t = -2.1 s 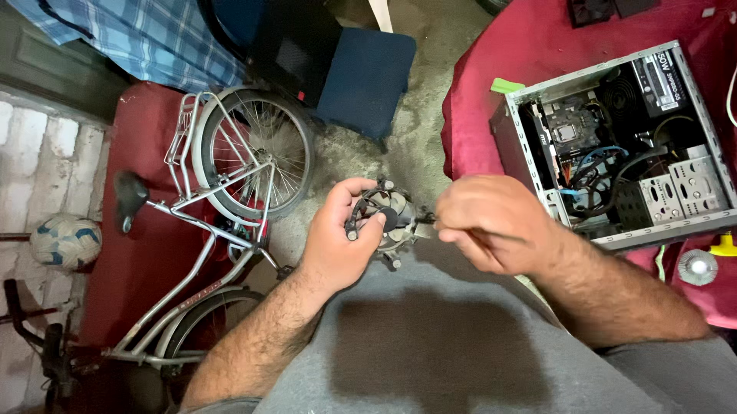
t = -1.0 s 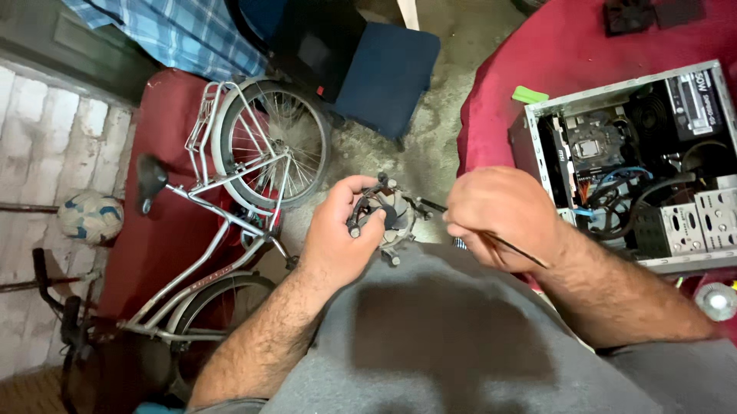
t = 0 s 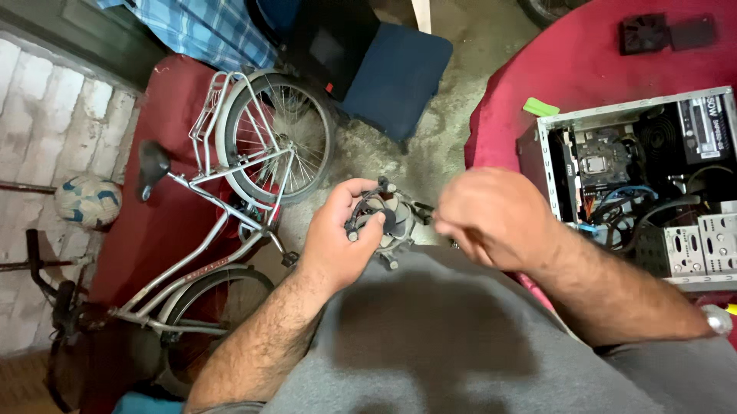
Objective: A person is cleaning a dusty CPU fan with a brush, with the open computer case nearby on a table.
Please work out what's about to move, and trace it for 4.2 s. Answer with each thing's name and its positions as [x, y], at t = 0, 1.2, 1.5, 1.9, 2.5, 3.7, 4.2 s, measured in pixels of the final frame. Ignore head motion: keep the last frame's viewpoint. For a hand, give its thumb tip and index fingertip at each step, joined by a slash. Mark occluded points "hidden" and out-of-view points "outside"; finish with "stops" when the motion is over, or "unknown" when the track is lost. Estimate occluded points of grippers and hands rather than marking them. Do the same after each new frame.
round black CPU fan: [386, 222] [399, 224] [398, 228] [398, 234] [401, 235] [405, 231] [403, 229]
thin black paintbrush: [470, 230] [517, 251] [512, 255] [524, 251] [493, 258] [492, 254] [530, 251]
left hand: [379, 218]/[375, 187] [389, 217]/[389, 180] [391, 222]/[391, 183] [393, 225]/[392, 192] [396, 223]/[393, 191] [402, 224]/[401, 192] [403, 222]/[402, 189]
right hand: [449, 235]/[438, 224] [499, 257]/[489, 247] [481, 260]/[467, 245] [487, 249]/[468, 240] [486, 273]/[487, 276] [475, 251]/[467, 238] [493, 256]/[476, 254]

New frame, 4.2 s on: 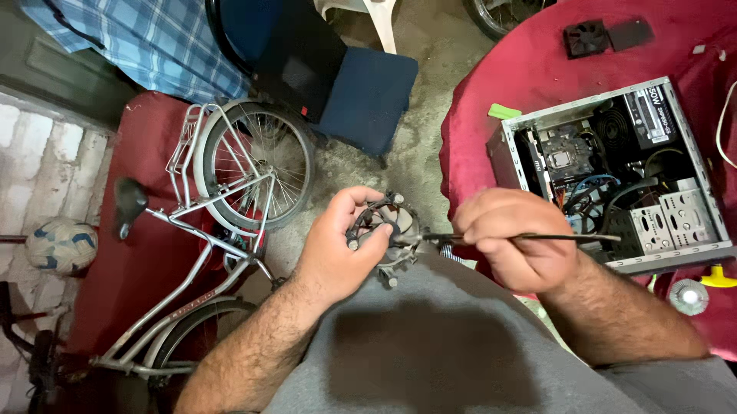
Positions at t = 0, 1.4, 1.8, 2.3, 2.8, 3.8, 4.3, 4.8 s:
round black CPU fan: [387, 233] [388, 236] [374, 232] [373, 227] [381, 222] stops
thin black paintbrush: [507, 237] [527, 262] [497, 265] [470, 250] [473, 232] [471, 247] [461, 254] [459, 254]
left hand: [387, 226]/[382, 195] [382, 236]/[375, 199] [373, 232]/[367, 198] [373, 221]/[365, 187] [380, 214]/[371, 182] [375, 217]/[366, 187] [375, 218]/[369, 189] [375, 215]/[367, 183]
right hand: [473, 245]/[458, 246] [480, 255]/[472, 251] [460, 258]/[446, 251] [445, 250]/[437, 245] [455, 232]/[443, 228] [445, 250]/[439, 240] [444, 231]/[432, 230] [449, 254]/[438, 250]

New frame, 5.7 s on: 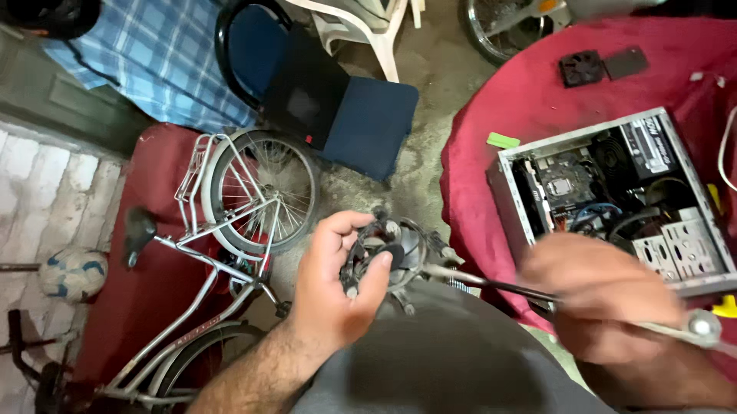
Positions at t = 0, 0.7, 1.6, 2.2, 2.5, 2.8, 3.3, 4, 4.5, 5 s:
round black CPU fan: [388, 258] [393, 255] [382, 262] [374, 257] [373, 259] [372, 260] [363, 269] [377, 289] [375, 273] [374, 275]
thin black paintbrush: [564, 301] [503, 301] [487, 308] [466, 277] [470, 286] [459, 294] [584, 249] [571, 315] [498, 330] [486, 317]
left hand: [384, 262]/[367, 222] [385, 253]/[373, 217] [379, 256]/[368, 222] [369, 250]/[363, 220] [369, 250]/[361, 220] [367, 250]/[360, 221] [355, 261]/[347, 233] [368, 283]/[361, 248] [367, 265]/[359, 235] [365, 266]/[359, 235]
right hand: [608, 301]/[595, 291] [482, 293]/[467, 282] [456, 309]/[440, 294] [470, 276]/[451, 278] [448, 286]/[433, 281] [440, 289]/[425, 281] [596, 256]/[570, 253] [648, 318]/[631, 304] [478, 330]/[457, 313] [459, 319]/[440, 309]

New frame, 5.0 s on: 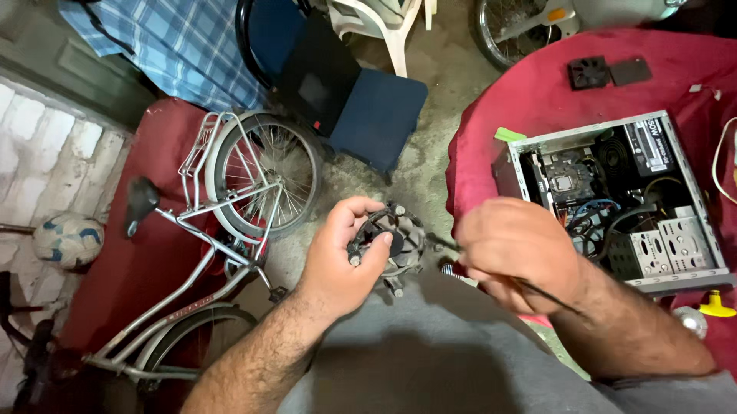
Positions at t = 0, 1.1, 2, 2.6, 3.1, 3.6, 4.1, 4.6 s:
round black CPU fan: [390, 243] [382, 231] [396, 226] [413, 211] [430, 219] [400, 223] [393, 233] [323, 226]
thin black paintbrush: [504, 275] [465, 258] [482, 246] [525, 230] [530, 208] [564, 196] [567, 172] [404, 247]
left hand: [383, 233]/[378, 203] [379, 218]/[373, 192] [396, 216]/[392, 188] [410, 201]/[406, 175] [428, 213]/[416, 189] [391, 218]/[374, 199] [386, 228]/[373, 198] [320, 229]/[315, 196]
right hand: [479, 276]/[458, 270] [447, 262]/[435, 255] [461, 241]/[453, 241] [505, 224]/[490, 226] [526, 212]/[512, 216] [563, 210]/[536, 212] [612, 168]/[595, 172] [386, 257]/[376, 241]

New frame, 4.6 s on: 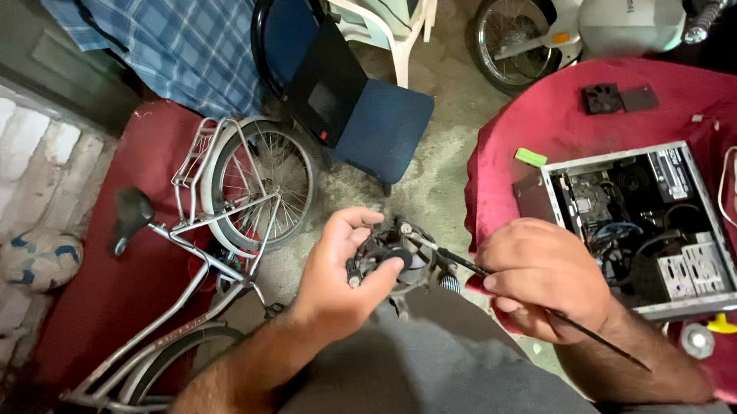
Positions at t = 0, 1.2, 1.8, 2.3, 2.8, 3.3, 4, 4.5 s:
round black CPU fan: [395, 260] [317, 272] [349, 250] [439, 229] [476, 232] [479, 244] [462, 248] [560, 314]
thin black paintbrush: [524, 296] [419, 305] [433, 298] [539, 283] [586, 277] [608, 277] [618, 286] [709, 242]
left hand: [395, 264]/[382, 225] [317, 263]/[310, 229] [351, 249]/[340, 214] [440, 224]/[429, 190] [474, 223]/[461, 193] [476, 240]/[460, 211] [460, 245]/[443, 214] [556, 321]/[526, 262]
right hand: [503, 305]/[485, 286] [399, 304]/[394, 290] [419, 296]/[404, 286] [507, 277]/[492, 273] [574, 272]/[550, 264] [580, 263]/[568, 256] [598, 302]/[580, 304] outside

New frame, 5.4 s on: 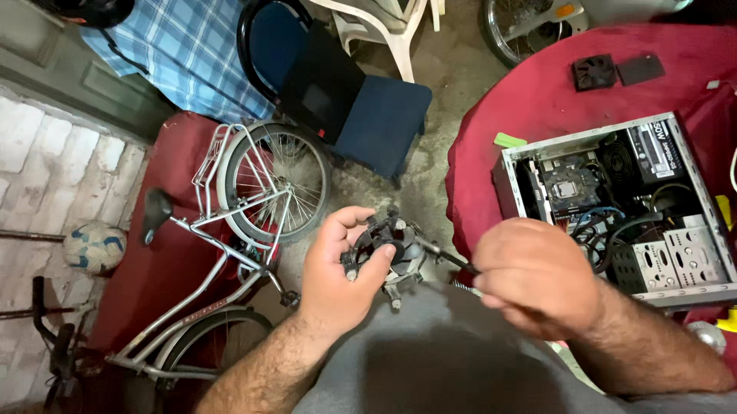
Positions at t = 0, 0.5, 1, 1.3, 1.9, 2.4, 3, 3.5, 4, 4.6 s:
round black CPU fan: [389, 252] [386, 251] [385, 247] [384, 245] [383, 239] [384, 242] [384, 244] [387, 249] [383, 246] [358, 230]
thin black paintbrush: [507, 287] [474, 314] [477, 300] [478, 296] [517, 298] [480, 299] [481, 302] [473, 292] [456, 289] [572, 250]
left hand: [386, 248]/[371, 214] [385, 249]/[369, 218] [384, 242]/[367, 210] [384, 239]/[368, 208] [383, 237]/[366, 206] [389, 240]/[370, 208] [386, 241]/[370, 210] [388, 243]/[372, 213] [385, 240]/[367, 210] [350, 226]/[332, 199]
right hand: [494, 298]/[483, 285] [448, 318]/[456, 306] [450, 300]/[447, 294] [454, 300]/[443, 301] [470, 297]/[458, 287] [450, 291]/[444, 295] [452, 296]/[442, 288] [453, 294]/[440, 290] [443, 293]/[432, 284] [580, 263]/[572, 260]

